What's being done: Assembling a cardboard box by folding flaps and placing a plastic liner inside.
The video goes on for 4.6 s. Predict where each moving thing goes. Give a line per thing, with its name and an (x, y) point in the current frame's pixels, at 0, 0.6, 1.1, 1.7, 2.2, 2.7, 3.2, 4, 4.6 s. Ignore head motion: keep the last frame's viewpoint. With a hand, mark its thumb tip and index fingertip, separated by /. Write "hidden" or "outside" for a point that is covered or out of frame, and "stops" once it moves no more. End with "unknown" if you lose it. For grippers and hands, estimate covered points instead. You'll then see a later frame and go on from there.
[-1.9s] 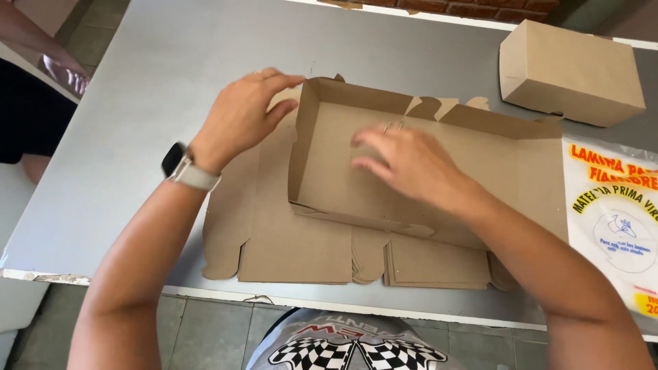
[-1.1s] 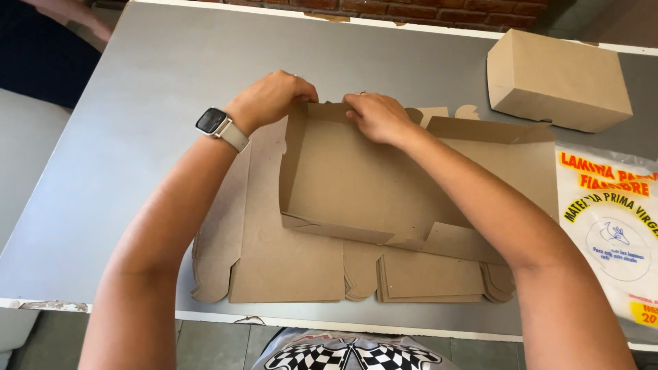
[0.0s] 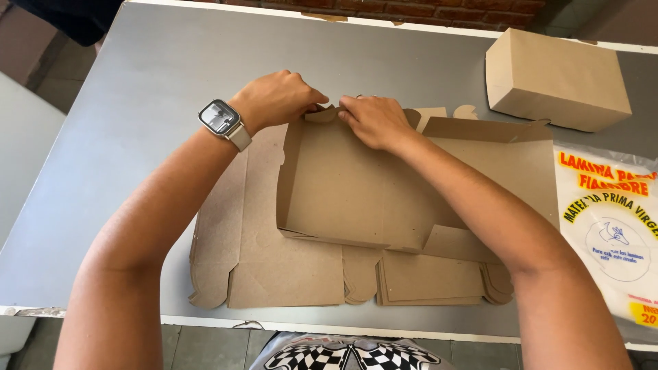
brown cardboard box with hinged lid: (411, 183) (412, 184) (413, 185) (411, 186) (410, 188) (360, 159) (348, 155) (340, 159) (334, 179)
left hand: (312, 108)/(314, 108) (312, 108)/(314, 110) (306, 111)/(311, 114) (318, 100)/(329, 91) (295, 103)/(319, 96) (255, 74)/(270, 56) (436, 216)/(424, 212) (423, 217)/(413, 217) (416, 157)/(419, 135)
right hand: (345, 113)/(346, 117) (343, 114)/(344, 116) (339, 114)/(346, 115) (347, 108)/(351, 122) (349, 108)/(346, 111) (395, 128)/(387, 120) (523, 225)/(501, 205) (436, 230)/(450, 227) (499, 166)/(494, 150)

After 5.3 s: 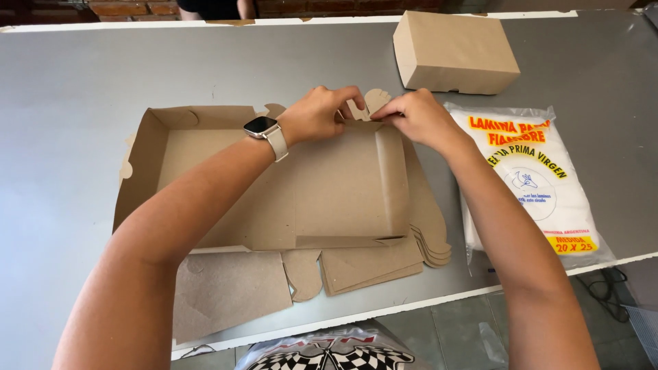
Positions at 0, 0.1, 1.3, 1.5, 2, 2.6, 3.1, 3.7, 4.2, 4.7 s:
brown cardboard box with hinged lid: (267, 180) (267, 178) (267, 172) (263, 169) (297, 142) (288, 144) (304, 141) (255, 139) (273, 134) (247, 150)
left hand: (341, 127)/(359, 110) (342, 131)/(361, 99) (256, 264)/(249, 238) (258, 233)/(253, 231) (271, 209)/(270, 219) (275, 206)/(263, 207) (288, 216)/(292, 218) (218, 193)/(214, 193) (278, 240)/(290, 249) (309, 241)/(295, 191)
right hand: (386, 120)/(376, 117) (382, 123)/(367, 128) (367, 224)/(372, 227) (364, 222)/(365, 223) (339, 215)/(336, 214) (343, 219)/(344, 224) (334, 212)/(339, 181) (376, 178)/(354, 137) (371, 202)/(344, 219) (329, 211)/(329, 195)

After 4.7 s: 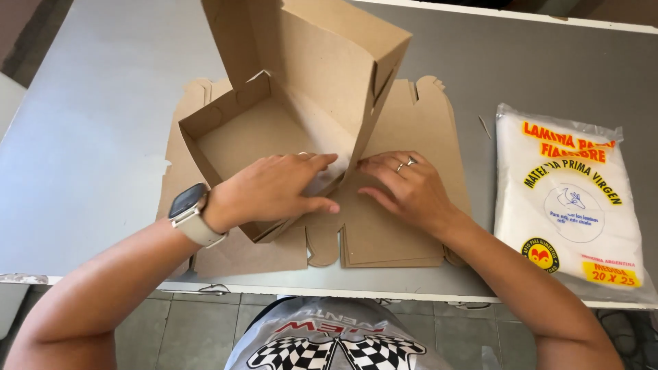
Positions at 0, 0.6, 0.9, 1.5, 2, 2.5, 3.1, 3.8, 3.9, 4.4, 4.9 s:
left hand: (337, 208)/(332, 160) (325, 186)/(330, 186) (336, 199)/(341, 180) (322, 201)/(320, 203) (331, 207)/(341, 178) (323, 170)/(306, 181) (300, 191)/(285, 208) (312, 187)/(294, 206) (313, 188)/(295, 206) (322, 188)/(315, 199) (325, 198)/(322, 196)
right hand: (361, 186)/(364, 170) (356, 176)/(358, 171) (356, 173)/(363, 166) (348, 179)/(355, 172) (346, 183)/(354, 179) (345, 175)/(350, 173) (347, 168)/(371, 180) (351, 161)/(381, 167) (351, 158)/(380, 166) (347, 165)/(362, 183) (351, 161)/(369, 174)

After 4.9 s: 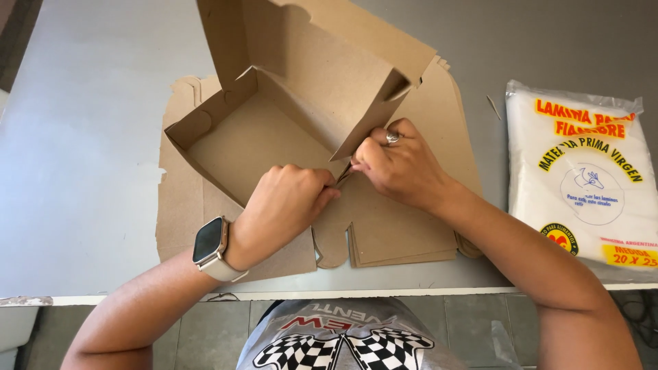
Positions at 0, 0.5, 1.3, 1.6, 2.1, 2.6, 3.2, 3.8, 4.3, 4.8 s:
brown cardboard box with hinged lid: (296, 108) (296, 110) (292, 109) (298, 108) (304, 107) (310, 109) (316, 118) (322, 114) stops
translucent plastic liner sheet: hidden hidden hidden hidden hidden hidden hidden (412, 252) (348, 202) (338, 184)
left hand: (328, 195)/(325, 192) (329, 186)/(332, 180) (324, 202)/(331, 182) (339, 220)/(357, 178) (257, 211)/(279, 215) (303, 220)/(348, 215) (298, 232)/(333, 219) (351, 285)/(329, 136) (315, 192)/(348, 170) (227, 213)/(247, 137)
right hand: (353, 154)/(373, 166) (356, 161)/(369, 180) (345, 167)/(360, 181) (368, 167)/(376, 173) (508, 138)/(511, 131) (567, 172)/(582, 138) (567, 169)/(589, 134) (465, 195)/(492, 183) (399, 167)/(385, 160) (451, 174)/(459, 165)

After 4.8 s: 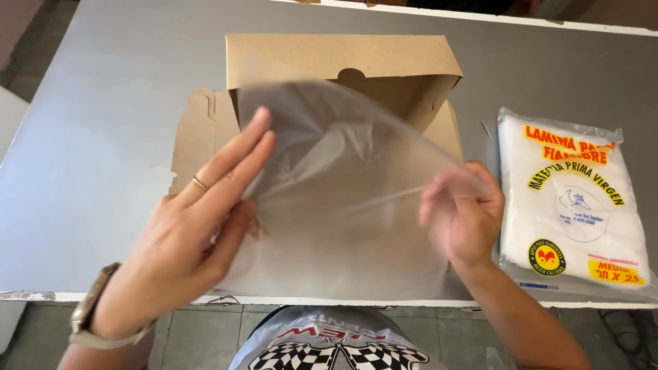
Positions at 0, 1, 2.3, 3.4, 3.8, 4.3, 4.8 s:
translucent plastic liner sheet: (344, 190) (356, 197) (387, 201) (348, 211) (339, 216) (342, 219) (332, 194)
left hand: (246, 207)/(271, 139) (283, 214)/(257, 156) (300, 173)/(297, 124) (257, 181)/(278, 173) (255, 203)/(255, 214) (249, 204)/(213, 217) (242, 197)/(262, 172)
right hand: (447, 189)/(455, 180) (460, 161)/(454, 158) (453, 161)/(453, 172) (442, 147)/(442, 145) (436, 158)/(432, 161) (436, 156)/(418, 141) (428, 177)/(425, 162)

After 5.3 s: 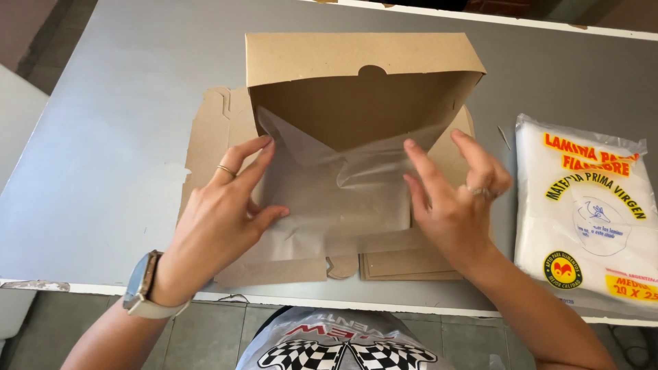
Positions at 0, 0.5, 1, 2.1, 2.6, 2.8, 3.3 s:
brown cardboard box with hinged lid: (350, 128) (350, 128) (350, 128) (344, 133) (342, 179) (336, 188) (331, 192)
translucent plastic liner sheet: (337, 195) (326, 187) (333, 186) (329, 186) (329, 186) hidden hidden
left hand: (281, 212)/(274, 152) (276, 205)/(294, 144) (312, 212)/(317, 195) (256, 129)/(242, 22) (235, 190)/(261, 142) (242, 202)/(265, 182) (260, 250)/(279, 209)
right hand: (414, 165)/(408, 147) (350, 210)/(329, 175) (352, 208)/(349, 177) (447, 118)/(460, 51) (440, 187)/(446, 159) (437, 207)/(428, 216) (407, 240)/(391, 228)

